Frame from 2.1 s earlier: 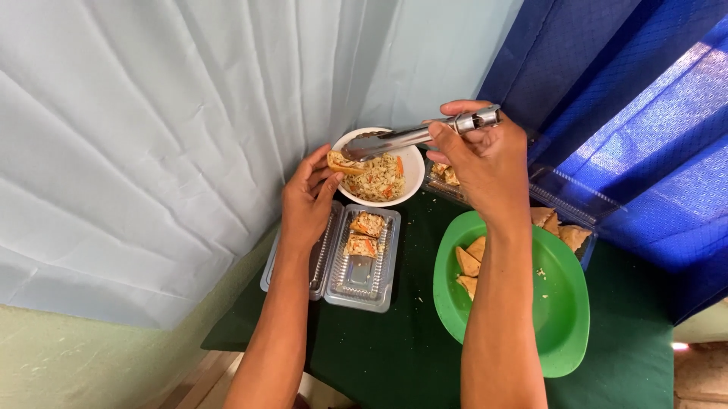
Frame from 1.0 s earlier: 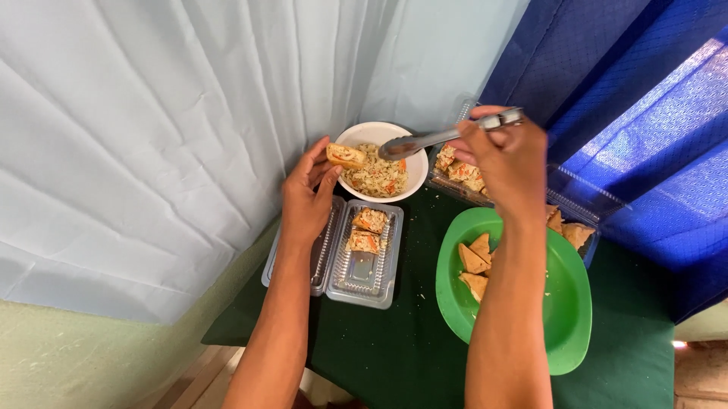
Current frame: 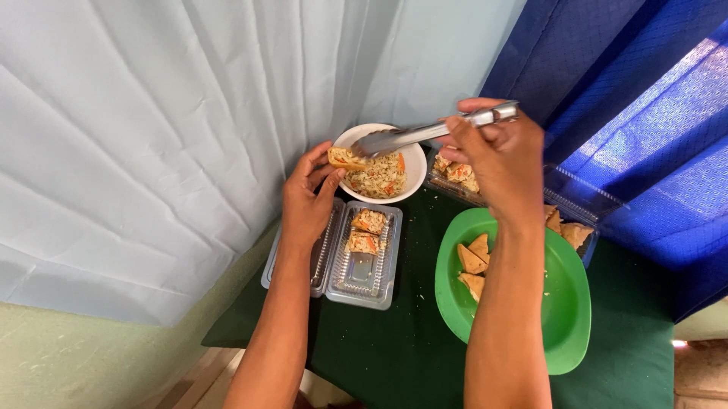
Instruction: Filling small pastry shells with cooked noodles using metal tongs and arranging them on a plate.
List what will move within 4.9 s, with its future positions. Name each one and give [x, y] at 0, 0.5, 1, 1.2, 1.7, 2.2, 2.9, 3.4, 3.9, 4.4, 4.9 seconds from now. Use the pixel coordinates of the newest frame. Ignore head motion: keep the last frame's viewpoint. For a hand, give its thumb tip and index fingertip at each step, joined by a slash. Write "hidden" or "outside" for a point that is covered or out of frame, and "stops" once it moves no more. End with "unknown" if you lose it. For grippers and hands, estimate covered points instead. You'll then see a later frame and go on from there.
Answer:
metal tongs: [432, 131] [420, 141] [450, 131] [422, 132] [459, 127] [449, 136] [424, 131] [426, 131] [415, 146] [432, 140] [419, 144]
right hand: [451, 120]/[461, 107] [434, 137]/[443, 127] [468, 123]/[475, 109] [444, 126]/[452, 112] [474, 118]/[485, 111] [460, 130]/[467, 122] [443, 126]/[453, 107] [444, 120]/[452, 108] [425, 140]/[433, 134] [445, 132]/[453, 124] [430, 138]/[437, 130]

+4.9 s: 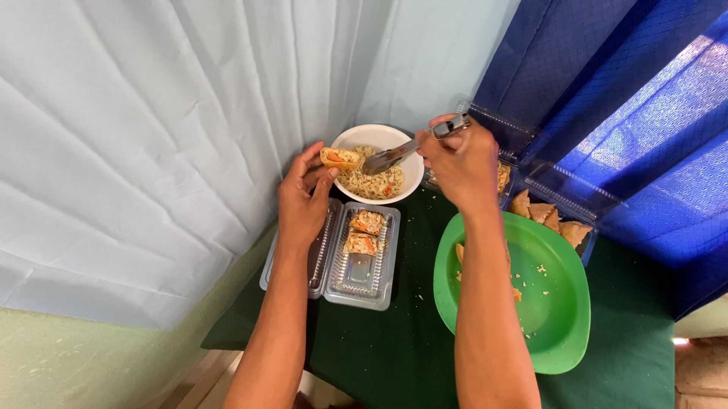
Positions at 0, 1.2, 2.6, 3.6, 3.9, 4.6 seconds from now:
metal tongs: [414, 144] [417, 135] [405, 155] [426, 130] [424, 130] [441, 124]
right hand: [425, 137]/[431, 130] [436, 122]/[443, 115] [416, 141]/[419, 146] [440, 122]/[447, 117] [428, 122]/[440, 119] [462, 114]/[470, 104]

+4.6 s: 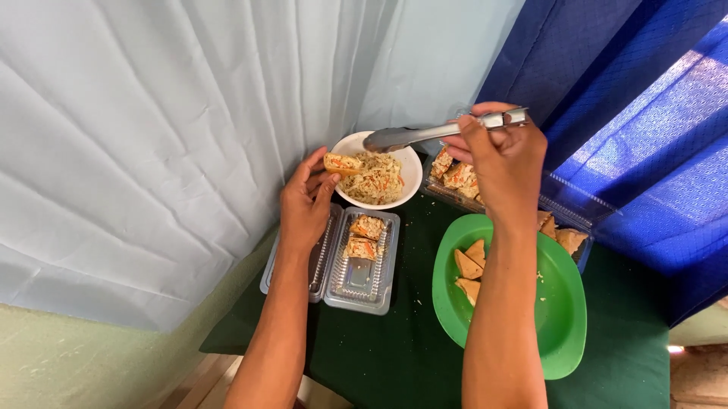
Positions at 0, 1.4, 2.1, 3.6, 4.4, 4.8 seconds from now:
metal tongs: [444, 130] [420, 139] [425, 138] [432, 127] [409, 144] [447, 129]
right hand: [464, 120]/[472, 110] [428, 134]/[438, 130] [447, 125]/[456, 116] [459, 114]/[463, 109] [437, 130]/[439, 132] [478, 117]/[482, 118]

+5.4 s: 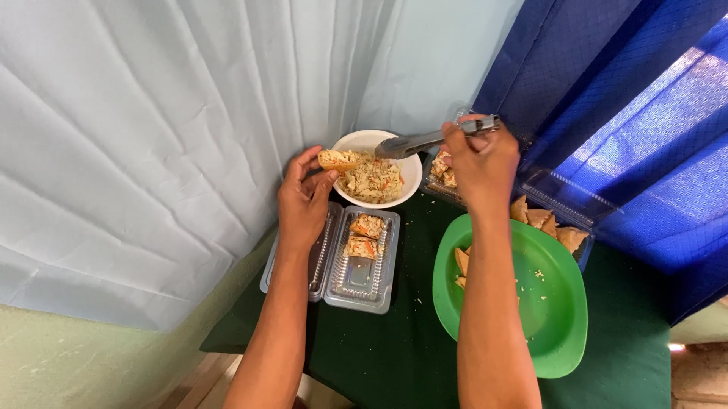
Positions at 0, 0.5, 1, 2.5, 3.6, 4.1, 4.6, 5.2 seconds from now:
metal tongs: [436, 137] [416, 148] [438, 141] [420, 139] [426, 136] [413, 139] [416, 141] [413, 146]
noodle-filled pastry shell: [337, 160] [338, 160] [339, 161] [341, 164] [341, 173] stops
left hand: [337, 172]/[320, 147] [337, 172]/[320, 147] [337, 173]/[321, 147] [342, 175]/[327, 150] [338, 174]/[331, 161] [343, 179]/[329, 160] [345, 178]/[328, 160] [352, 185]/[332, 160]
right hand: [451, 127]/[459, 123] [428, 136]/[436, 135] [454, 131]/[460, 124] [451, 126]/[453, 128] [456, 121]/[459, 123] [438, 125]/[445, 120] [449, 128]/[452, 129] [441, 129]/[446, 130]

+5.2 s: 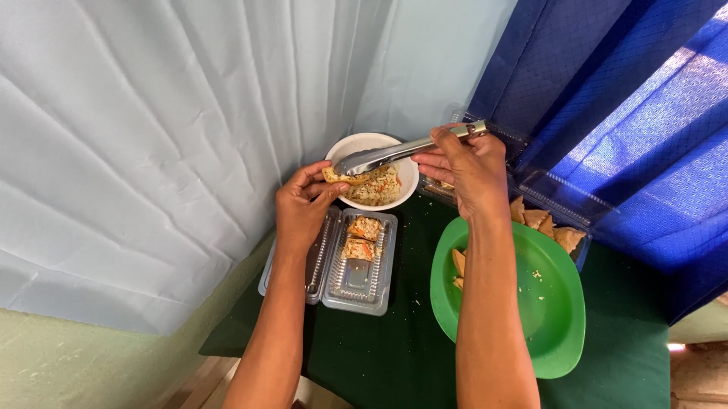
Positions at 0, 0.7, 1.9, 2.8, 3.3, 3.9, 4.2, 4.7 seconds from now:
metal tongs: [409, 148] [411, 152] [415, 154] [458, 144] [426, 142] [417, 147] [435, 140] [418, 137]
right hand: [437, 131]/[442, 132] [440, 135]/[444, 138] [442, 139]/[444, 147] [477, 131]/[483, 132] [439, 135]/[450, 126] [425, 142]/[434, 138] [451, 131]/[459, 124] [435, 126]/[448, 118]

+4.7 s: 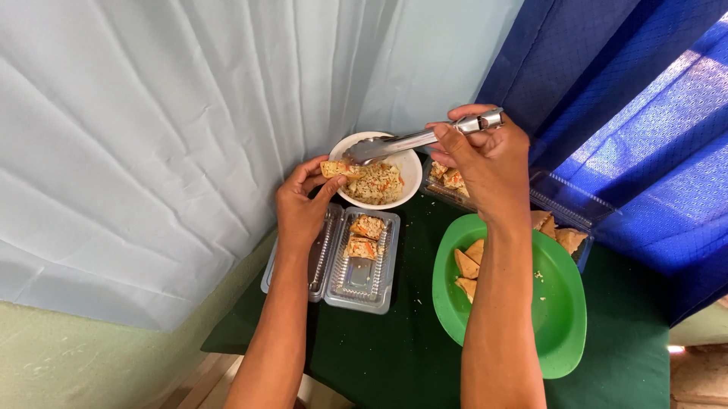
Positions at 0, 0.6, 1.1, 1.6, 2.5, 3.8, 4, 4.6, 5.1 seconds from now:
metal tongs: [422, 136] [445, 155] [436, 155] [437, 155] [427, 136] [442, 128] [414, 131] [420, 133] [411, 148]
right hand: [439, 126]/[452, 118] [457, 143]/[466, 142] [447, 146]/[455, 144] [449, 147]/[457, 144] [442, 124]/[455, 112] [468, 115]/[475, 116] [437, 114]/[443, 113] [444, 116]/[452, 113] [438, 133]/[444, 136]

